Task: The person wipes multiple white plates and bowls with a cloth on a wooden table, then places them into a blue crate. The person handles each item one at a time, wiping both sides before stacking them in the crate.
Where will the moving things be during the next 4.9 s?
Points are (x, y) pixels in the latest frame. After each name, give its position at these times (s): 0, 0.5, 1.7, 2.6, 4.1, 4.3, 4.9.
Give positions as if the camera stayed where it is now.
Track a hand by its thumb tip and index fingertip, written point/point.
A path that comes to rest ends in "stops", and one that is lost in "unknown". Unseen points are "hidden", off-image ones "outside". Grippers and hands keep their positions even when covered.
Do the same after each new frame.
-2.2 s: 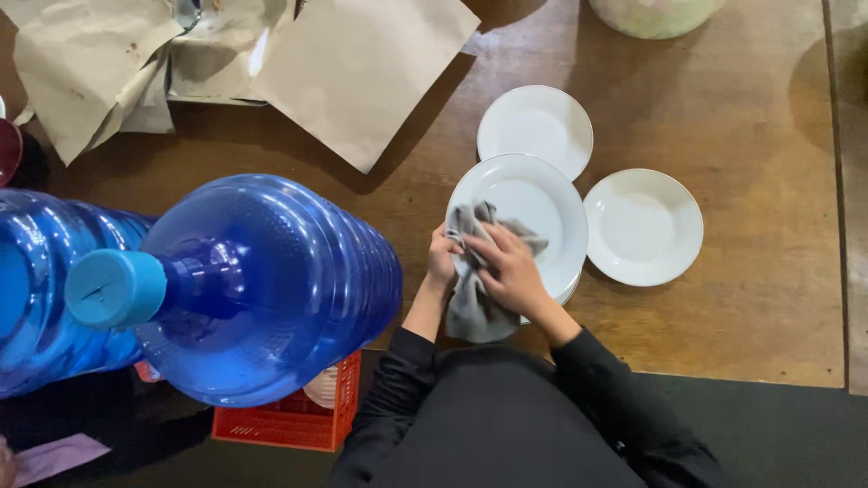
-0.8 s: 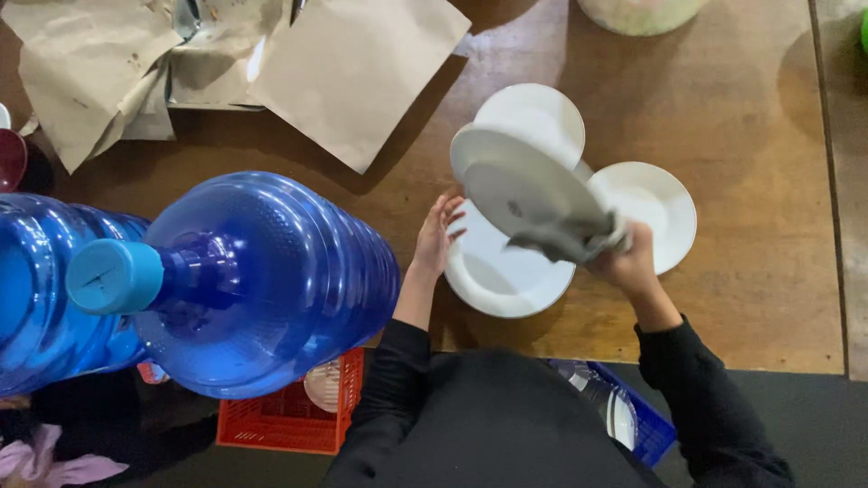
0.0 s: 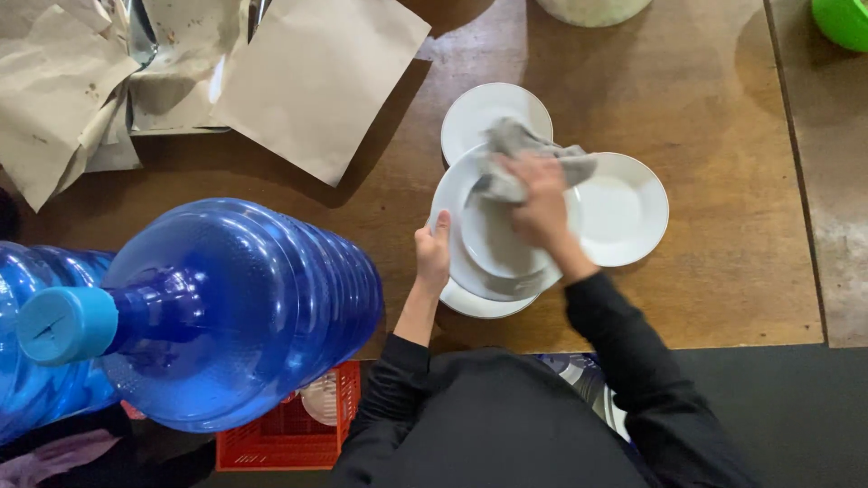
large white plate: (502, 224) (490, 225) (490, 221) (483, 219) (500, 234) (506, 226) (497, 211)
gray cloth: (526, 160) (504, 162) (495, 168) (491, 171) (518, 251) (543, 196) (524, 223)
left hand: (442, 214)/(459, 226) (436, 221)/(451, 229) (428, 217)/(447, 220) (424, 211)/(444, 222) (445, 237)/(465, 223) (445, 246)/(454, 215) (438, 245)/(451, 216)
right hand: (516, 206)/(503, 165) (483, 181)/(491, 157) (490, 167)/(494, 142) (481, 178)/(475, 163) (515, 304)/(496, 276) (554, 202)/(556, 183) (510, 243)/(518, 205)

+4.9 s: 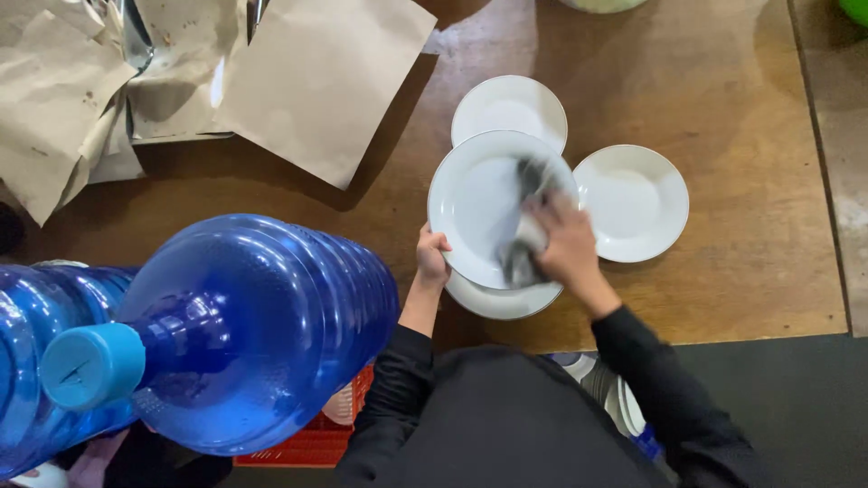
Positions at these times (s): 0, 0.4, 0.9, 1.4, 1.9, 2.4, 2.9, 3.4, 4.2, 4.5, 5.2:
large white plate: (503, 209) (502, 211) (507, 226) (531, 229) (502, 226) (530, 229) (540, 221) (530, 230) (493, 247) (490, 249) (498, 249)
gray cloth: (533, 221) (490, 259) (463, 257) (615, 164) (593, 181) (598, 208) (603, 233) (608, 257) (578, 258) (566, 249) (586, 250)
left hand: (444, 245)/(456, 215) (442, 242)/(452, 213) (439, 246)/(451, 215) (462, 231)/(465, 217) (443, 233)/(447, 217) (461, 220)/(462, 211) (467, 216)/(466, 204) (446, 237)/(453, 215) (440, 247)/(441, 244) (442, 249)/(442, 249) (451, 251)/(424, 260)
right hand: (518, 242)/(526, 203) (494, 288)/(486, 251) (476, 293)/(465, 259) (635, 195)/(600, 181) (602, 203)/(584, 182) (595, 240)/(573, 225) (573, 233)/(539, 216) (575, 255)/(579, 232) (563, 260)/(577, 239) (551, 257)/(573, 232) (585, 253)/(604, 222)

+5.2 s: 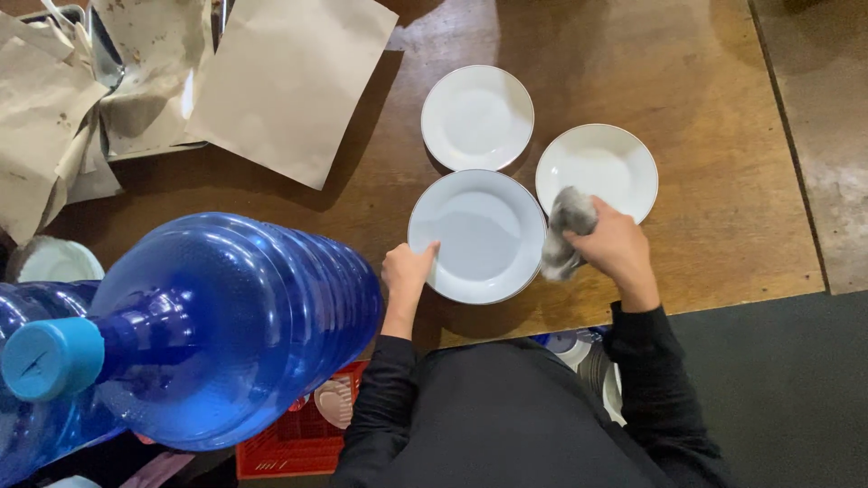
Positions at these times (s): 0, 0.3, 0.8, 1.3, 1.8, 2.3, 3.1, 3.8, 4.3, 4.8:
small white plate: (597, 180) (597, 180) (596, 184) (597, 190) (560, 227) (565, 229) (519, 199) (491, 199) (459, 195) (452, 194)
gray cloth: (567, 232) (603, 190) (608, 201) (609, 205) (563, 200) (555, 189) (489, 247) (529, 163) (485, 204) (448, 234)
left hand: (437, 245)/(413, 256) (441, 223)/(419, 221) (539, 172)/(523, 160) (530, 185)/(543, 155) (485, 214)/(500, 208) (485, 207)/(506, 205) (439, 199)/(461, 192) (425, 199)/(446, 188) (401, 200)/(419, 190) (390, 195)/(409, 187)
right hand: (565, 234)/(582, 202) (603, 199)/(612, 190) (607, 209)/(631, 201) (618, 215)/(646, 195) (542, 234)/(546, 194) (537, 217)/(550, 172) (507, 275)/(490, 241) (528, 184)/(535, 139) (504, 216)/(485, 184) (479, 261)/(447, 244)

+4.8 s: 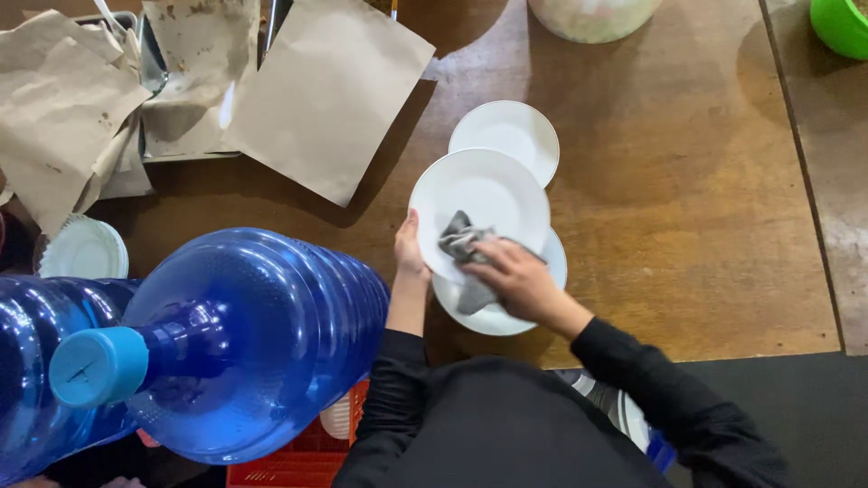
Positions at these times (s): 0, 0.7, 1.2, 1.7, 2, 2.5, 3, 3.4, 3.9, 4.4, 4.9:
small white plate: (480, 217) (498, 219) (498, 225) (496, 231) (481, 198) (498, 210) (477, 201) (480, 177) (495, 205) (494, 219) (491, 231)
gray cloth: (468, 253) (573, 218) (470, 195) (508, 169) (483, 239) (477, 209) (533, 199) (481, 245) (570, 228) (503, 258) (467, 211)
left hand: (412, 210)/(431, 203) (431, 202)/(450, 221) (451, 216)/(462, 225) (468, 220)/(470, 228) (419, 204)/(438, 211) (425, 216)/(442, 213) (412, 204)/(435, 208) (416, 205)/(441, 209) (416, 210)/(439, 203) (447, 216)/(471, 205) (444, 242)/(456, 231)
right hand: (496, 283)/(467, 263) (558, 211)/(553, 211) (484, 243)/(457, 220) (504, 179)/(499, 151) (473, 286)/(468, 257) (447, 253)/(436, 214) (539, 199)/(539, 178) (475, 265)/(477, 251) (549, 229)/(545, 202) (507, 275)/(497, 251) (466, 240)/(461, 192)

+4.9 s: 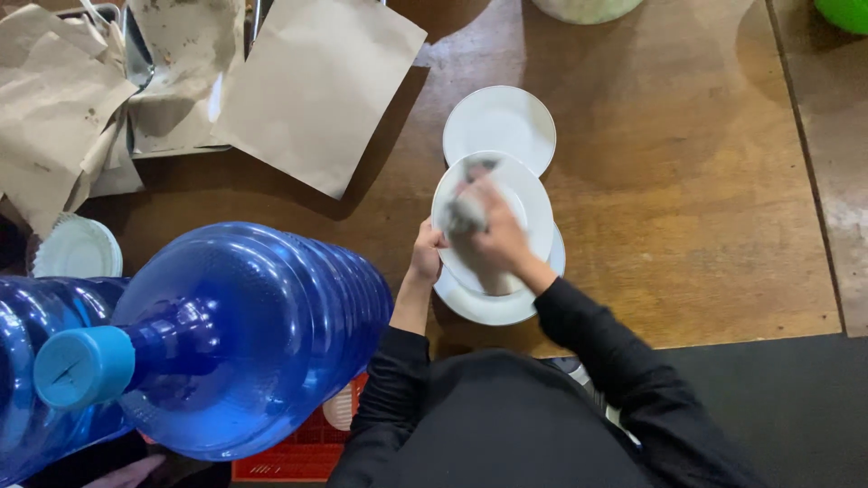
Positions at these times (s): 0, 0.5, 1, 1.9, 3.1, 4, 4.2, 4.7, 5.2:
small white plate: (492, 222) (506, 224) (508, 206) (496, 208) (496, 176) (488, 124) (498, 133) stops
gray cloth: (468, 203) (468, 199) (509, 169) (483, 186) (577, 170) (562, 149) (565, 157) (559, 165) (586, 175)
left hand: (444, 234)/(456, 223) (453, 235)/(465, 219) (443, 207)/(467, 199) (435, 210)/(458, 203) (451, 200)/(456, 189) (448, 137)/(440, 133) (462, 143)/(454, 139) (465, 156)/(450, 175) (455, 159)/(442, 171)
right hand: (468, 232)/(462, 184) (467, 223)/(469, 172) (502, 186)/(515, 142) (482, 200)/(482, 169) (581, 165)/(565, 150) (548, 137)/(550, 132) (551, 148)/(557, 142) (547, 157)/(556, 149) (579, 164)/(604, 156)

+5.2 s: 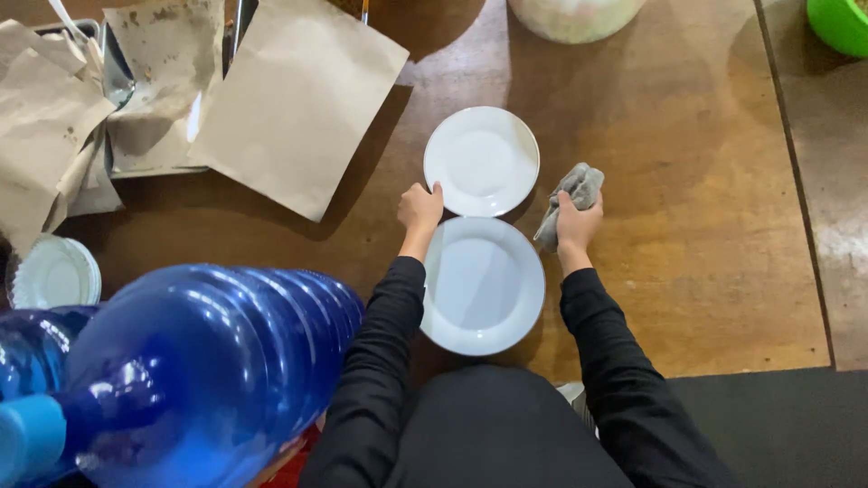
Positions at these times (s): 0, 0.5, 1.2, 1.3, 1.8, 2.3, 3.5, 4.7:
gray cloth: (570, 201) (569, 234) hidden hidden hidden hidden hidden hidden
white shallow dish: hidden hidden hidden hidden hidden hidden (546, 369) (557, 384)
white round plate: hidden hidden (658, 438) (658, 438) (658, 438) (658, 438) (658, 438) (640, 430)
left hand: (437, 184)/(424, 195) (490, 295)/(487, 295) (502, 403)/(499, 386) (501, 415)/(502, 403) (548, 471)/(550, 459) (551, 418)/(554, 413) (551, 391)/(543, 381) (547, 403)/(544, 392)
right hand: (562, 190)/(588, 182) (558, 279)/(590, 257) (540, 371)/(540, 347) (538, 396)/(532, 371) (613, 473)/(602, 447) (592, 421)/(586, 410) (560, 416)/(561, 406) (653, 423)/(657, 405)

